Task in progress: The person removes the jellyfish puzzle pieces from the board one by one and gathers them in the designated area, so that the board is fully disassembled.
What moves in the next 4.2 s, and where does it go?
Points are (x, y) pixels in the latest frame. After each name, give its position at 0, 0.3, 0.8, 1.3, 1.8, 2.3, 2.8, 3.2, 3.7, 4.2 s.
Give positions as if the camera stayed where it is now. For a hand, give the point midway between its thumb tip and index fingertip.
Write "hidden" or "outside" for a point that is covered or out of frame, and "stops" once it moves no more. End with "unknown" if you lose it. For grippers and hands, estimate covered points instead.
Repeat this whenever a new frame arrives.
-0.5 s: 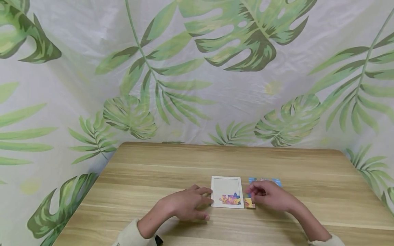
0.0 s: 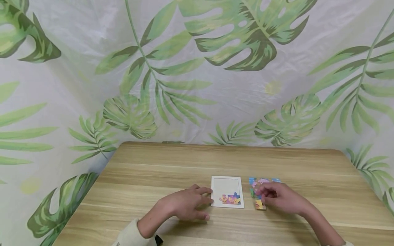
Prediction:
right hand: (251, 197) (252, 198) (249, 199) (250, 201) (250, 202) (243, 199) (231, 196) (225, 196) (219, 195) (218, 196)

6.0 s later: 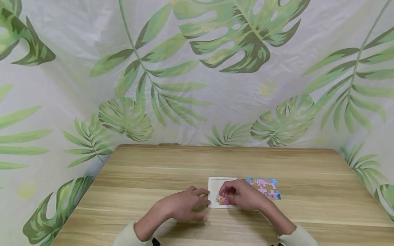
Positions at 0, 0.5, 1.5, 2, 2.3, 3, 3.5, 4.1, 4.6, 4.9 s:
pink and orange edge puzzle piece: (223, 200) (226, 202) (243, 204) (256, 205) (263, 206) (269, 206) (268, 206) stops
right hand: (217, 195) (219, 197) (236, 198) (247, 199) (252, 199) (259, 201) (258, 201) (257, 201) (245, 195) (234, 195)

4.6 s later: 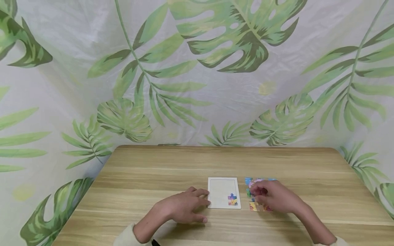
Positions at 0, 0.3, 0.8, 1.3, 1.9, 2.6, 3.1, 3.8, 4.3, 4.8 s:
blue, purple and yellow corner puzzle piece: (232, 200) (232, 200) (232, 200) (232, 200) (232, 199) (236, 197) (248, 199) (268, 203) (278, 208) (283, 209)
right hand: (245, 195) (234, 195) (225, 197) (224, 197) (225, 196) (229, 194) (237, 193) (257, 198) (267, 201) (271, 202)

